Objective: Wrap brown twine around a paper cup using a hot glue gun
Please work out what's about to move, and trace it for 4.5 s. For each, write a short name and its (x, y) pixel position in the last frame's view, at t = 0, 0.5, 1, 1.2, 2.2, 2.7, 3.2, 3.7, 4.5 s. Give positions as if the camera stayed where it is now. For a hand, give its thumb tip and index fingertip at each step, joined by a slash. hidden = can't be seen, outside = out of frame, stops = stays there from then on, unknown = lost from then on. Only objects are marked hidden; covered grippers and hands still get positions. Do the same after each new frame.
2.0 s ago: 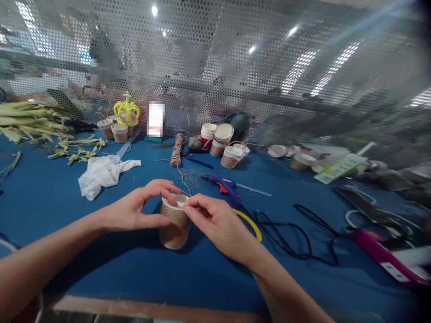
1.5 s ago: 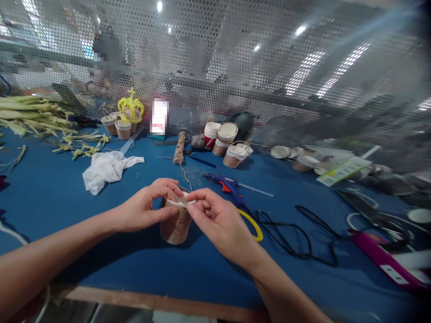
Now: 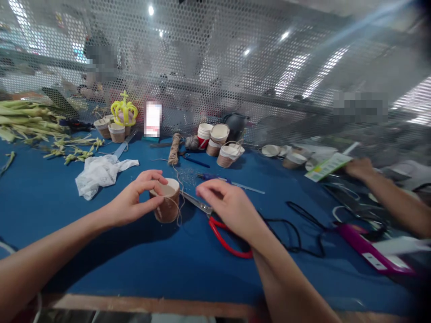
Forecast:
blue hot glue gun: (220, 180) (223, 184) (229, 177) (209, 196) (205, 204) (206, 201) (206, 202) (207, 202) (209, 199)
left hand: (163, 197)/(160, 202) (163, 203)/(160, 208) (159, 188)/(154, 193) (158, 186)/(154, 192) (161, 187)/(155, 194) (160, 187)/(156, 194) (159, 188)/(156, 195) (161, 189)/(166, 191) (160, 189)/(157, 196)
right hand: (203, 187)/(198, 194) (219, 184)/(221, 185) (208, 185)/(207, 194) (194, 204)/(196, 215) (198, 220)/(186, 218) (197, 215)/(192, 222) (195, 214)/(192, 226) (193, 213)/(202, 236) (199, 212)/(196, 227)

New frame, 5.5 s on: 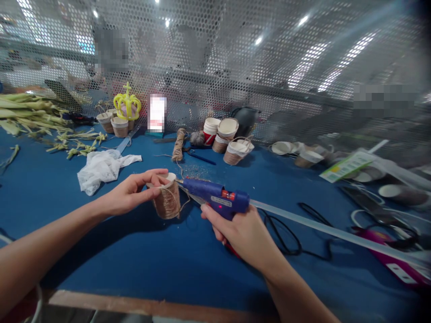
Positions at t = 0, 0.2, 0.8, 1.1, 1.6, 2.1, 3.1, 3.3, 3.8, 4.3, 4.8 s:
blue hot glue gun: (217, 197) (216, 194) (216, 199) (217, 199) (216, 203) (212, 207) (216, 193) (216, 193) (233, 176) (225, 176) (225, 181)
brown twine strand: (182, 174) (182, 174) (182, 174) (182, 174) (182, 174) (182, 174) (182, 174) (182, 174) (182, 174) (182, 174) (181, 189)
right hand: (202, 203)/(206, 221) (203, 201)/(207, 218) (201, 206)/(208, 224) (201, 207)/(212, 227) (200, 212)/(208, 229) (196, 215)/(202, 229) (203, 200)/(208, 217) (202, 200)/(207, 216) (215, 184)/(217, 191) (221, 174)/(221, 176) (177, 202)/(177, 203)

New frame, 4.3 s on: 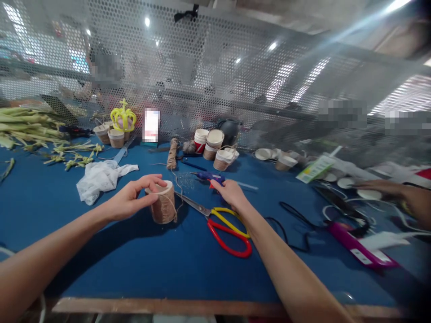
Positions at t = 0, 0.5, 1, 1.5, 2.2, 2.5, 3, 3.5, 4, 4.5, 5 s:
twine-wrapped paper cup: (162, 203) (163, 207) (166, 218) (168, 224) (170, 230) (171, 223) (166, 223) (166, 223) (169, 208) (166, 207) (164, 209)
brown twine strand: (181, 190) (177, 193) (185, 193) (187, 193) (186, 194) (185, 194) (181, 193) (181, 193) (183, 193) (177, 182) (177, 182)
left hand: (159, 195)/(153, 200) (161, 198)/(156, 204) (163, 204)/(158, 210) (161, 206)/(158, 213) (158, 205)/(158, 211) (163, 215)/(167, 206) (171, 214)/(162, 216) (174, 216)/(171, 215) (167, 199)/(160, 203) (163, 202)/(156, 204) (161, 205)/(156, 207)
right hand: (211, 179)/(211, 181) (174, 204)/(174, 206) (186, 198)/(187, 204) (188, 200)/(188, 207) (188, 203)/(193, 208) (187, 203)/(192, 210) (181, 207)/(184, 215) (178, 209)/(182, 217) (184, 206)/(184, 210) (218, 181)/(214, 183) (211, 186)/(213, 188)

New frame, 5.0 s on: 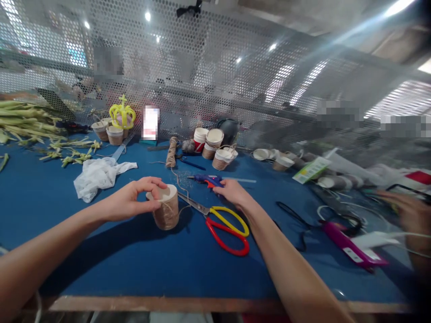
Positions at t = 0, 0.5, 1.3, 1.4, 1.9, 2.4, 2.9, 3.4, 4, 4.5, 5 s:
blue hot glue gun: (213, 181) (214, 190) (206, 205) (204, 207) (206, 205) (207, 205) (203, 208) (208, 202) (208, 197) (208, 197) (206, 204)
left hand: (161, 204)/(155, 205) (163, 194)/(155, 198) stops
right hand: (210, 185)/(212, 187) (199, 199)/(198, 207) (204, 219)/(185, 217) (204, 221)/(184, 218) (206, 221)/(186, 215) (208, 220)/(187, 216) (208, 224)/(183, 220) (201, 213)/(192, 218) (199, 205)/(200, 217) (200, 208)/(202, 221) (196, 214)/(197, 228)

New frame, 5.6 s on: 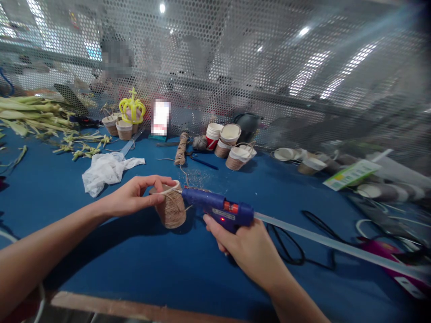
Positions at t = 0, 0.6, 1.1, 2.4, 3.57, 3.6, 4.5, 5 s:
twine-wrapped paper cup: (170, 205) (171, 206) (171, 206) (165, 206) (173, 233) (174, 234) (175, 235) (178, 227)
blue hot glue gun: (220, 208) (222, 200) (220, 198) (232, 186) stops
brown twine strand: (187, 181) (187, 181) (187, 181) (184, 199) (194, 195) stops
left hand: (167, 195)/(158, 201) (166, 196)/(156, 202) (165, 195)/(158, 202) (165, 198)/(159, 202) (168, 213)/(163, 218) (168, 213)/(163, 218) (164, 209)/(162, 211) (165, 215)/(166, 209)
right hand: (205, 218)/(211, 238) (208, 208)/(221, 232) (207, 206)/(218, 227) (172, 213)/(178, 210) (193, 200)/(198, 212) (194, 200)/(198, 212) (195, 206)/(204, 214) (192, 206)/(201, 214)

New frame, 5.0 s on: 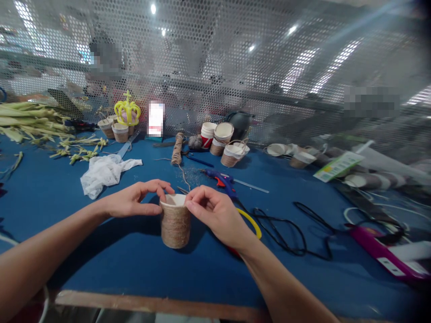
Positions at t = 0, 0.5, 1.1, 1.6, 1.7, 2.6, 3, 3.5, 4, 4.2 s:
twine-wrapped paper cup: (176, 223) (174, 223) (174, 223) (173, 224) (173, 224) (165, 198) stops
blue hot glue gun: (225, 180) (225, 180) (225, 180) (225, 180) (225, 180) (225, 180) (222, 180) (226, 171) (206, 204) (205, 204)
left hand: (163, 211)/(164, 206) (176, 210)/(169, 211) (176, 213)/(172, 207) (177, 208)/(175, 209) (177, 207)/(174, 209) (163, 191)/(159, 194) stops
right hand: (188, 201)/(197, 208) (185, 202)/(191, 209) (185, 203)/(192, 210) (183, 203)/(188, 211) (184, 202)/(188, 211) (225, 170)/(225, 170) (222, 182)/(223, 181) (215, 180)/(215, 188) (200, 223)/(190, 220) (203, 221)/(189, 221)

